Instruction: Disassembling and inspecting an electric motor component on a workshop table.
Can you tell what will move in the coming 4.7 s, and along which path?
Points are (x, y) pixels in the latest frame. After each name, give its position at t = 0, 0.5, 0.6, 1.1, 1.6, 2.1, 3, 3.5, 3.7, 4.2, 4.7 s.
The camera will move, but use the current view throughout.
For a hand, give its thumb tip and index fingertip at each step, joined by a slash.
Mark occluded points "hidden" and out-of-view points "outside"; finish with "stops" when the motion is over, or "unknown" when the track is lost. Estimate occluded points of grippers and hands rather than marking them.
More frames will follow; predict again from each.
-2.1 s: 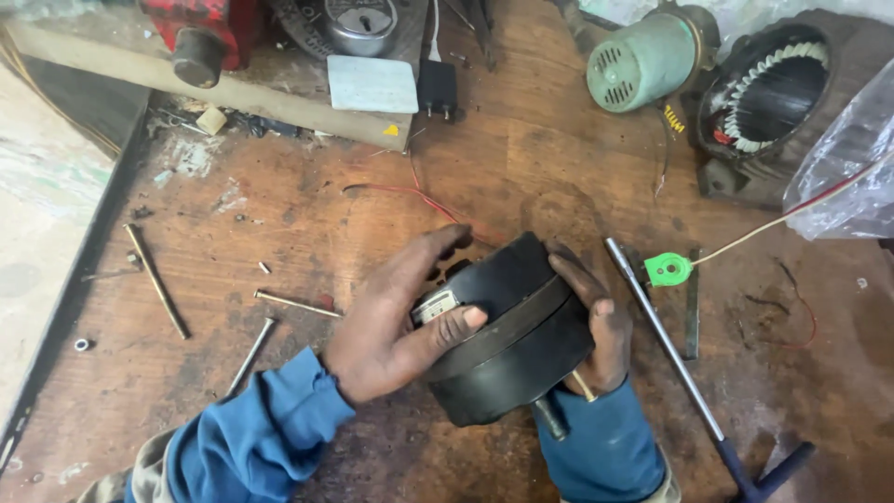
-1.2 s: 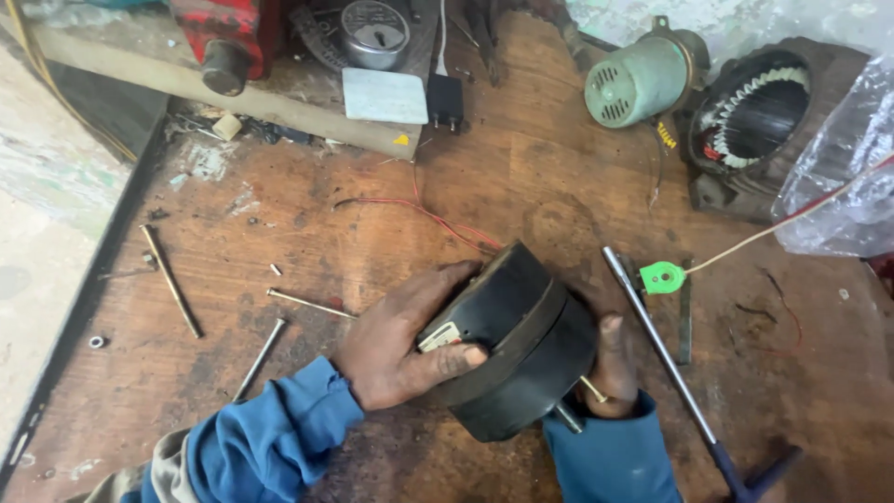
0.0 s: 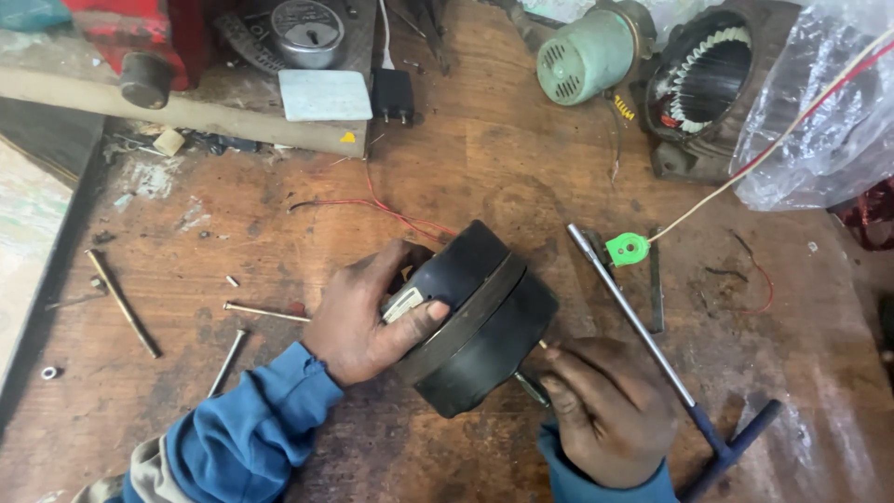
black electric motor: (472, 321) (474, 321) (479, 321) (478, 317) (466, 329) (477, 347) (477, 340) (479, 342) (499, 344) (507, 346) (486, 337)
long brass bolt: (546, 347) (548, 348) (547, 348) (561, 349) (587, 365) (607, 369) hidden hidden hidden hidden hidden
left hand: (444, 310)/(426, 259) (445, 307)/(425, 262) (448, 306)/(431, 261) (455, 299)/(429, 248) (441, 346)/(406, 296) (443, 354)/(414, 305) (456, 374)/(420, 284) (456, 367)/(408, 292) (489, 371)/(433, 292) (505, 365)/(449, 289) (457, 332)/(427, 283)
right hand: (541, 365)/(562, 345) (559, 368)/(565, 351) (556, 370)/(563, 354) (571, 372)/(582, 359) (626, 400)/(635, 390) (667, 394)/(676, 382) (488, 373)/(492, 295) (511, 366)/(506, 300) (541, 384)/(536, 312) (561, 371)/(551, 309) (559, 383)/(542, 308)

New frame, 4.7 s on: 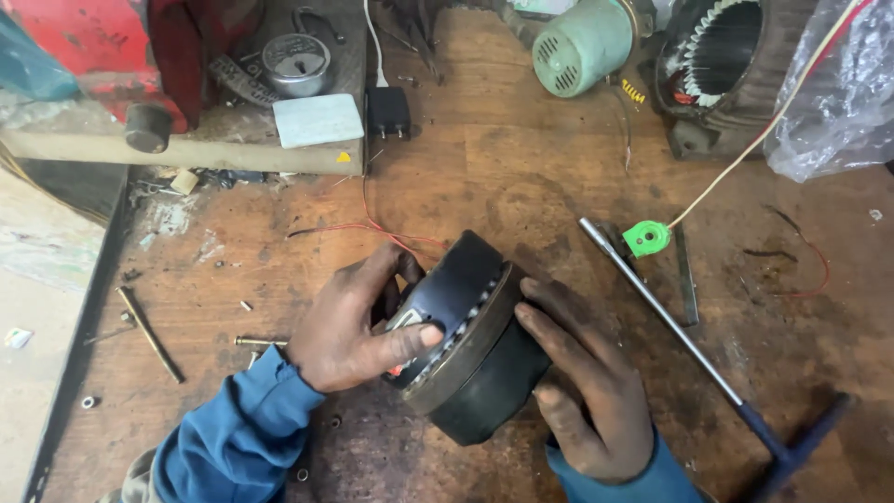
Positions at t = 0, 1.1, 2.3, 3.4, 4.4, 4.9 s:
black electric motor: (468, 340) (485, 377) (513, 393) (491, 374) (523, 399) (555, 417)
left hand: (437, 336)/(412, 290) (453, 424)/(442, 320) (483, 418)/(500, 338) (490, 311)/(492, 292) (459, 308)/(492, 294) (540, 476)/(557, 423)
right hand: (541, 384)/(525, 305) (519, 421)/(572, 332) (582, 471)/(595, 381) (554, 431)/(569, 298) (616, 478)/(612, 376) unknown

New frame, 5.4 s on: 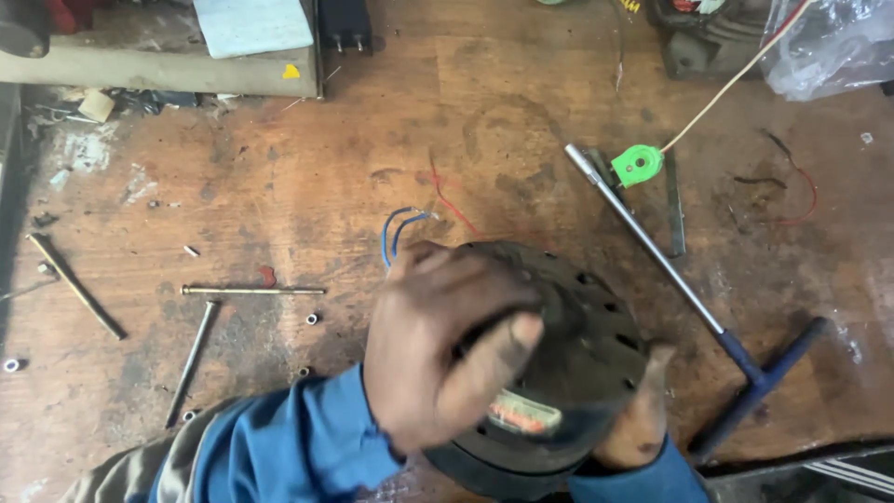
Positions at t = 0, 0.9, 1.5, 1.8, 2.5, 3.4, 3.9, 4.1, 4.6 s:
black electric motor: (534, 366) (494, 361) (499, 262) (520, 266) (523, 255) (605, 233) (656, 233) (567, 232) (550, 272)
left hand: (537, 341)/(534, 306) (430, 311)/(464, 269) (449, 184)/(463, 178) (462, 216)/(458, 181) (441, 231)/(470, 219) (542, 248)/(528, 213) (527, 148)/(571, 141) (478, 170)/(514, 167) (422, 121)/(490, 181)

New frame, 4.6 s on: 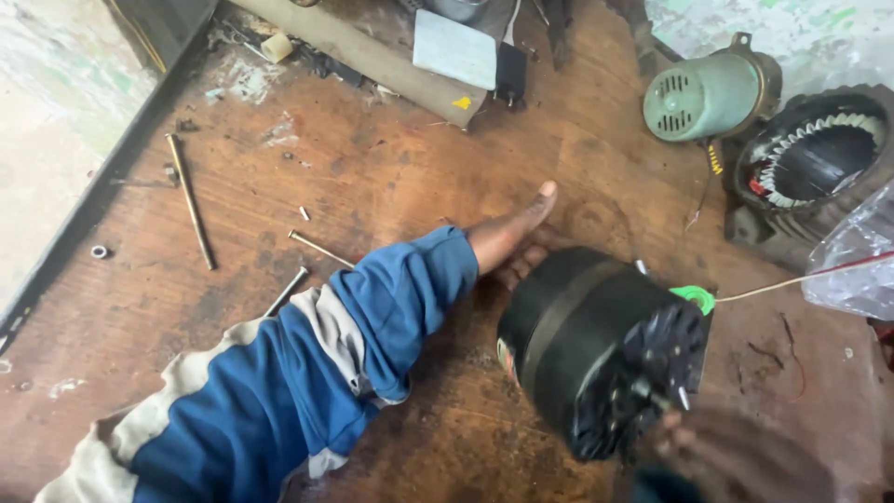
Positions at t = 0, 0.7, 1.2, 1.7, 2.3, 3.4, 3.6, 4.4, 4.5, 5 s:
black electric motor: (601, 352) (538, 336) (537, 321) (532, 291) (520, 314) (560, 292) (554, 288) (543, 307) stops
left hand: (550, 188)/(572, 255) (526, 173)/(509, 187) (449, 355)/(464, 229) (464, 366)/(485, 230) (542, 136)/(573, 166) (506, 176)/(546, 185) (500, 181)/(542, 189) (479, 171)/(498, 176) (517, 199)/(526, 204) (457, 175)/(486, 185)
right hand: (703, 453)/(694, 418) (623, 365)/(607, 338) (729, 315)/(717, 235) (619, 218)/(586, 170) (511, 464)/(517, 445) (802, 318)/(775, 238) (756, 301)/(710, 204) (815, 311)/(772, 230) (752, 285)/(699, 198) (736, 316)/(676, 235)

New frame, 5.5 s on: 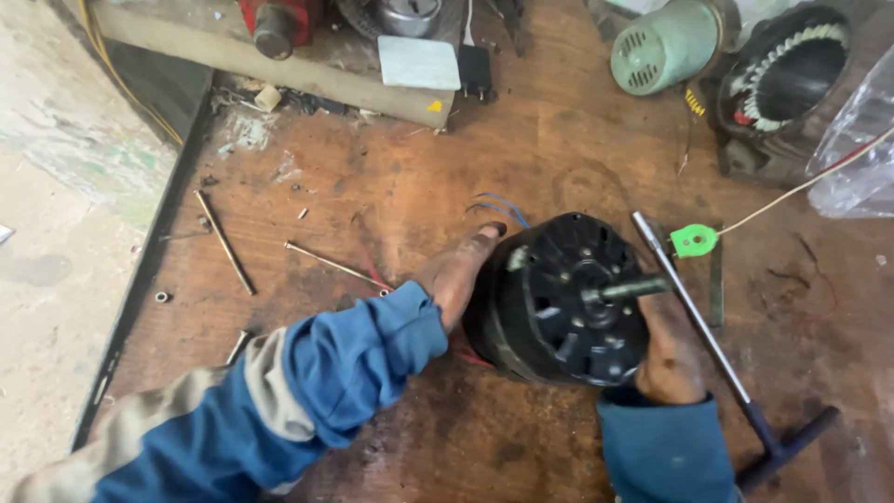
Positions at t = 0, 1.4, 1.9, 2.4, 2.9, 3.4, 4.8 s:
black electric motor: (556, 300) (647, 384) (644, 392) (639, 379) (642, 388) (640, 382) (635, 357)
left hand: (489, 231)/(512, 237) (642, 399)/(636, 303) (637, 418)/(628, 308) (637, 399)/(621, 309) (645, 409)/(623, 320) (654, 372)/(635, 309) (667, 336)/(649, 278)
right hand: (651, 298)/(639, 267) (816, 345)/(732, 296) (755, 344)/(735, 281) (797, 394)/(735, 338) (800, 389)/(725, 340) (786, 398)/(729, 347) (695, 406)/(718, 382)

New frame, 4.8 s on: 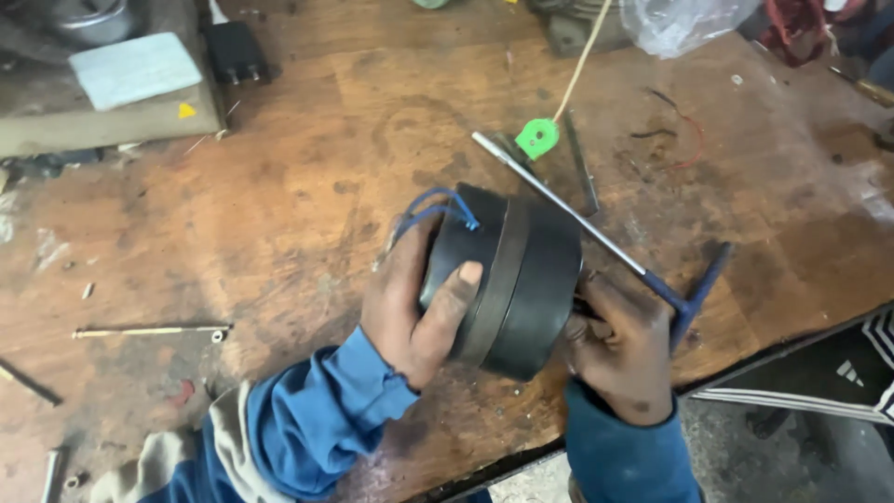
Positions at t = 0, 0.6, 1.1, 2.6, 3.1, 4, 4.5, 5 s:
black electric motor: (503, 282) (405, 227) (336, 259) (341, 245) (342, 244) (339, 237) (336, 235) (346, 234)
left hand: (468, 273)/(441, 215) (324, 178)/(335, 173) (295, 236)/(321, 215) (298, 213)/(284, 163) (369, 246)/(342, 172) (352, 244)/(341, 180) (340, 211)/(328, 171) (342, 219)/(340, 175)
right hand: (553, 311)/(563, 278) (401, 186)/(403, 141) (279, 249)/(271, 199) (391, 231)/(368, 203) (391, 235)/(361, 197) (588, 253)/(570, 218) (577, 338)/(545, 292) (574, 336)/(553, 295)

